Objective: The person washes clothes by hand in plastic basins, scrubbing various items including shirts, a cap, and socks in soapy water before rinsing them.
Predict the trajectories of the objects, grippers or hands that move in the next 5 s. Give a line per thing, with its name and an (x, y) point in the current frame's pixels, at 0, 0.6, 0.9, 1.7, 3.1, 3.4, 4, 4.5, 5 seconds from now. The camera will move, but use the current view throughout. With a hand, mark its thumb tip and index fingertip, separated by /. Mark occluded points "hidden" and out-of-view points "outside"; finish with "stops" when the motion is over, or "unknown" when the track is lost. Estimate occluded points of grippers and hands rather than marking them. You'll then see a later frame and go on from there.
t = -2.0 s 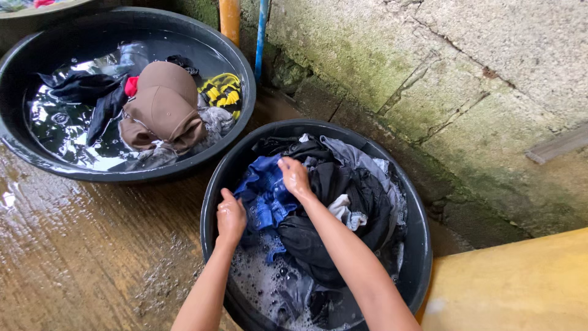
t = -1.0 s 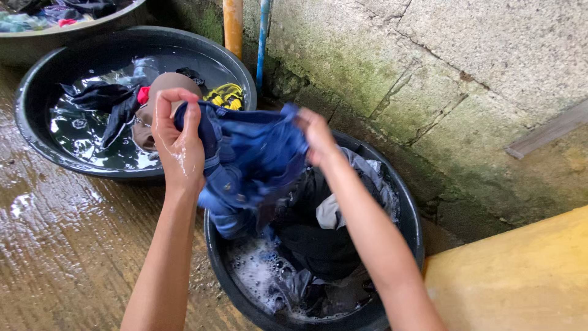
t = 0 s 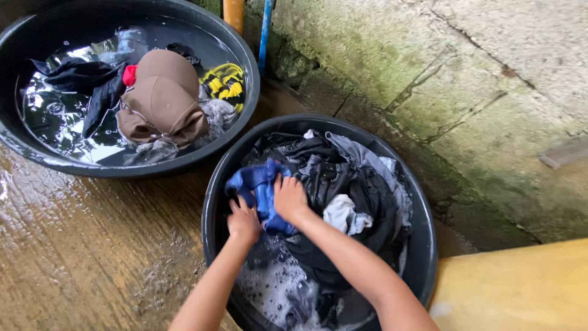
blue denim shorts: (261, 193) (260, 187) (261, 182) (239, 125) (262, 173) (232, 144) (248, 122) (248, 124) (133, 24)
left hand: (264, 224)/(251, 196) (250, 211)/(242, 201) (262, 218)/(252, 189) (186, 83)/(208, 72) (274, 179)/(264, 161) (258, 155)/(250, 129) (302, 192)/(294, 162) (297, 191)/(285, 171) (221, 94)/(189, 73)
right hand: (281, 193)/(283, 175) (273, 197)/(283, 175) (276, 184)/(283, 165) (250, 202)/(254, 171) (290, 166)/(284, 140) (262, 214)/(265, 164) (276, 159)/(284, 126) (277, 167)/(278, 141) (181, 69)/(189, 3)

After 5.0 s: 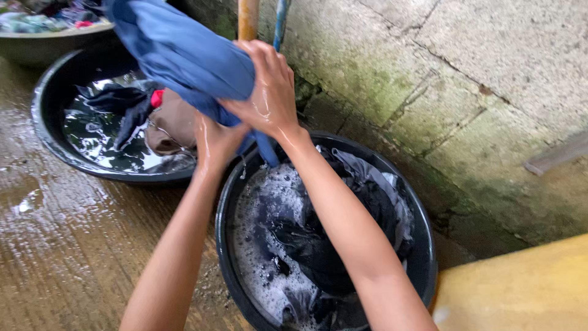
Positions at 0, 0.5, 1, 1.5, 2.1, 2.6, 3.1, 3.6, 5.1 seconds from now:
blue denim shorts: (193, 64) (213, 206) stops
small gray patterned cloth: hidden hidden hidden hidden hidden (214, 280) (129, 175) (145, 177) (145, 177)
left hand: (250, 120)/(224, 102) (198, 172)/(194, 145) (201, 193)/(190, 182) (207, 218)/(200, 207) (205, 233)/(197, 226) (163, 222)/(169, 217) outside outside outside
right hand: (223, 100)/(238, 53) (203, 173)/(200, 155) (203, 200)/(208, 187) (205, 223)/(210, 208) (199, 230)/(203, 217) (179, 224)/(189, 198) (74, 96)/(87, 93) (6, 67)/(20, 71) outside

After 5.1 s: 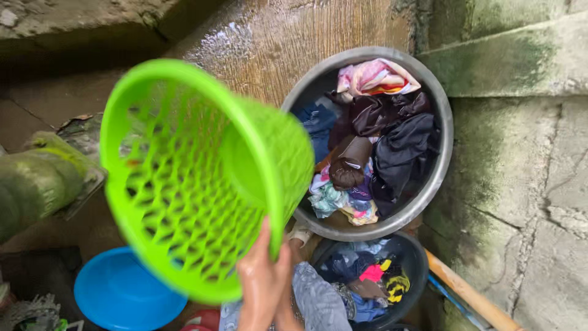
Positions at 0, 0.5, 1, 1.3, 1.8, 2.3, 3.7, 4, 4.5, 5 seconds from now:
green plastic laundry basket: (207, 179) (185, 94) (196, 101) (165, 122) stops
teal patterned cloth: (327, 200) (327, 200) (327, 200) (327, 200) (320, 209) (330, 217) (334, 239) (327, 233) (289, 205) (238, 94)
left hand: (285, 240)/(267, 213) (280, 165)/(284, 136) (275, 159)/(276, 137) (307, 155)/(313, 138) (313, 213)/(306, 208) (330, 209)/(331, 216) (340, 210)/(349, 218) (332, 224)/(334, 228) (285, 192)/(292, 194) (268, 151)/(271, 144)
right hand: (269, 249)/(266, 240) (268, 179)/(266, 171) (262, 163)/(254, 160) (285, 170)/(284, 166) (325, 213)/(334, 202) (335, 214)/(337, 213) (343, 235)/(351, 233) (351, 223)/(350, 222) (318, 189)/(321, 189) (290, 174)/(300, 155)

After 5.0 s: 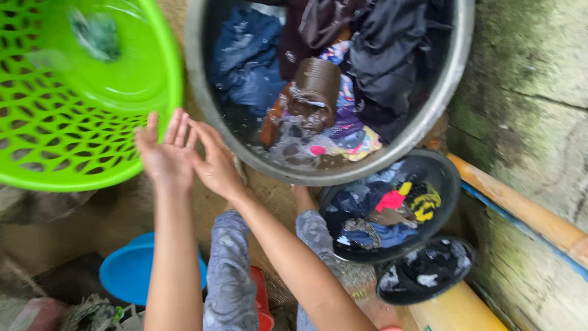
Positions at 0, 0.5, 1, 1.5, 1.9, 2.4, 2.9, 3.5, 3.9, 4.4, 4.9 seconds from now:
bunch of yellow, purple and lavender garments: (354, 138) (355, 133) (345, 135) (325, 151) (320, 141) (330, 155) (318, 129) (321, 165) (328, 208) (333, 199) (324, 195)
left hand: (141, 126)/(157, 110) (317, 159)/(325, 146) (298, 140)/(298, 140) (295, 155)/(288, 157) (297, 153)/(288, 154) (309, 160)/(315, 164) (318, 144)/(288, 132) (319, 186)/(315, 178) (329, 240)/(336, 221) (330, 200)/(317, 147) (321, 189)/(306, 174)
right hand: (187, 151)/(192, 118) (336, 149)/(347, 125) (319, 161)/(326, 160) (310, 161)/(319, 157) (321, 149)/(330, 140) (292, 183)/(304, 178) (320, 140)/(334, 134) (353, 147)/(336, 140) (335, 142)/(310, 139) (340, 175)/(322, 166) (343, 171)/(338, 155)

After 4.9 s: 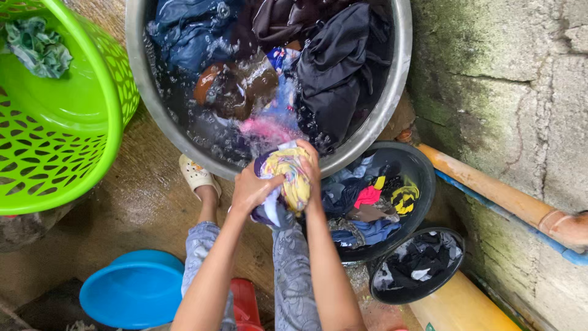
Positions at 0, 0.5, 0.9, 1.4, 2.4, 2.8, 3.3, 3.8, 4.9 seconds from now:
bunch of yellow, purple and lavender garments: (283, 182) (276, 178) (299, 165) (236, 149) hidden hidden hidden (51, 69) (51, 69)
blue and pink floral cloth: (278, 103) (278, 103) (278, 103) (278, 103) (288, 114) (276, 139) (274, 125) (293, 168) (242, 180)
left hand: (283, 178)/(269, 164) (275, 168)/(261, 159) (303, 180)/(275, 155) (238, 168)/(204, 160) (271, 145)/(259, 132) (265, 131)/(272, 135) (267, 138)/(262, 135) (289, 190)/(296, 179) (196, 173)/(219, 156)
right hand: (302, 157)/(298, 142) (283, 153)/(284, 160) (311, 173)/(295, 158) (273, 138)/(253, 129) (288, 139)/(295, 113) (273, 155)/(272, 144) (281, 158)/(284, 141) (309, 140)/(293, 132) (205, 165)/(217, 164)

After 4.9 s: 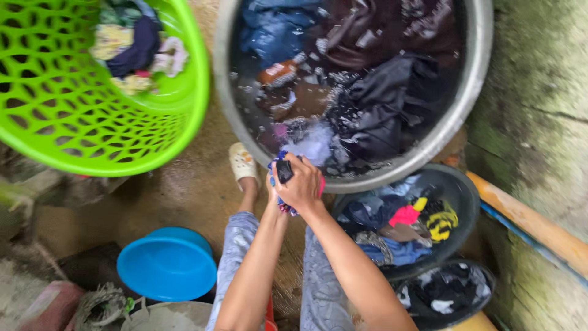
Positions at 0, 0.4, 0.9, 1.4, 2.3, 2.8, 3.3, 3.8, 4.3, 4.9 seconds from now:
blue and pink floral cloth: (292, 184) (149, 95) (156, 60) stops
bunch of pale lavender socks: (311, 144) (311, 144) (311, 158) (309, 158) (307, 153) (307, 180) (311, 190) (303, 200) (286, 185) (129, 68)
left hand: (249, 170)/(271, 157) (111, 128)/(145, 98) (309, 148)/(308, 135) (315, 150)/(315, 151) (286, 154)/(287, 149) (313, 164)/(309, 171) (295, 168)/(303, 181) (277, 179)/(304, 171) (289, 172)/(294, 172) (146, 124)/(175, 110)
right hand: (272, 163)/(282, 164) (160, 136)/(169, 90) (314, 172)/(327, 152) (319, 160)/(322, 155) (319, 178)/(333, 151) (306, 184)/(310, 164) (316, 196)/(337, 172) (308, 192)/(312, 183) (297, 171)/(298, 173) (215, 147)/(219, 123)

